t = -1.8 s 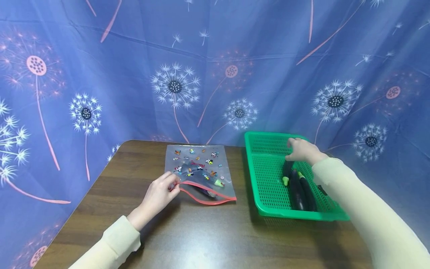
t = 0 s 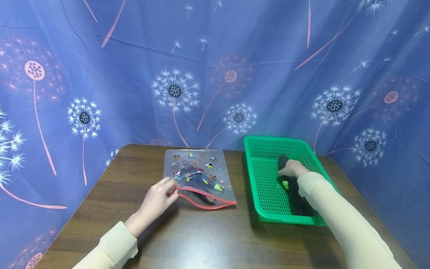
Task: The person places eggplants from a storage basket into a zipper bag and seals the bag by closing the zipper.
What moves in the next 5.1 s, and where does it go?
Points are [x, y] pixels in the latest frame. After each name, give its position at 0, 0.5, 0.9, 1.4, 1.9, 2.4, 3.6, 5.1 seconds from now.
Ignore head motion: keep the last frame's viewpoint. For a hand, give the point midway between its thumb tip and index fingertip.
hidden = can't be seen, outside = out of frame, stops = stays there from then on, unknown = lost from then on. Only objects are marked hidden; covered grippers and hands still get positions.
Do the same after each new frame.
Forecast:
dark wrinkled eggplant with green stem: [284, 169] [281, 166] [281, 164] [285, 158] [285, 154] [283, 158] [254, 171] [212, 211]
right hand: [289, 173] [286, 171] [288, 168] [289, 160] [292, 155] [290, 162] [263, 176] [219, 219]

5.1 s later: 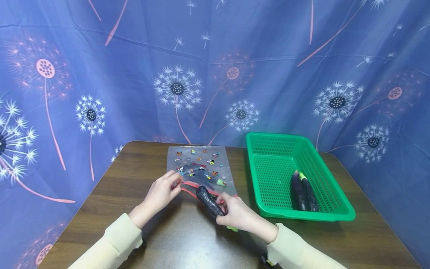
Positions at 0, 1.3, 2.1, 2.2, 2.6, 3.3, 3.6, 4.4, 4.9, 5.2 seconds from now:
dark wrinkled eggplant with green stem: [214, 206] [205, 196] [208, 196] [207, 197] [207, 197] [200, 189] [195, 187] stops
right hand: [221, 214] [213, 203] [223, 207] [227, 209] [236, 212] [225, 202] [219, 200] [219, 200] [237, 191] [255, 181]

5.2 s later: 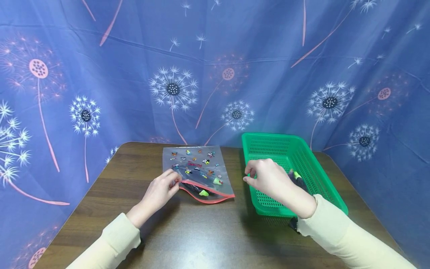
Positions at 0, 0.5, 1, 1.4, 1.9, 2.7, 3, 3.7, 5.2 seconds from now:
large smooth purple eggplant: [292, 179] [292, 179] [292, 179] [292, 179] [287, 187] [280, 184] [278, 184] [276, 184] [279, 161]
right hand: [250, 180] [276, 164] [292, 162] [295, 173] [296, 184] [294, 191] [290, 188] [287, 189] [288, 162]

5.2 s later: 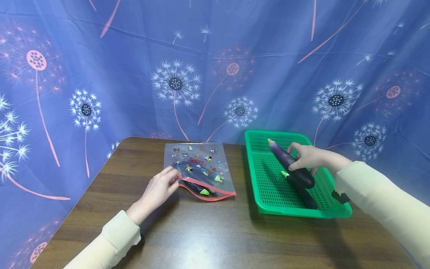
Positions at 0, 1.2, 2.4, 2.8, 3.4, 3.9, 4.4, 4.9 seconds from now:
large smooth purple eggplant: [292, 164] [282, 150] [242, 184] [227, 205] [218, 212] [210, 204] [201, 198] [196, 193]
right hand: [293, 161] [287, 145] [245, 181] [229, 204] [219, 211] [210, 204] [204, 200] [201, 199]

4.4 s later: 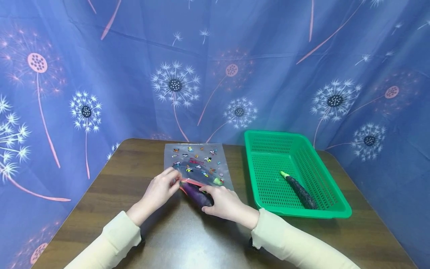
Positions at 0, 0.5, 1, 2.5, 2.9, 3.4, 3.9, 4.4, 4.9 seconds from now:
large smooth purple eggplant: [200, 198] [196, 193] [194, 191] [194, 189] [193, 187] [194, 187] [194, 187] [192, 184] [191, 183]
right hand: [204, 201] [201, 199] [200, 197] [209, 201] [209, 197] [218, 202] [221, 204] [218, 199] [219, 203]

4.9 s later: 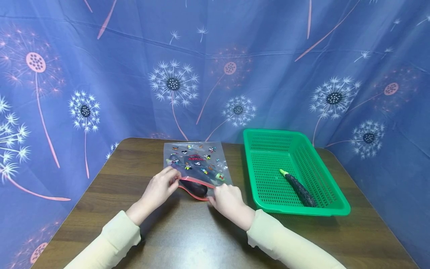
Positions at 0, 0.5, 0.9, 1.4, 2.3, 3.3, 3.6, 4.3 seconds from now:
right hand: [218, 201] [224, 203] [238, 201] [257, 180] [293, 170] [301, 176] [298, 180] [295, 177]

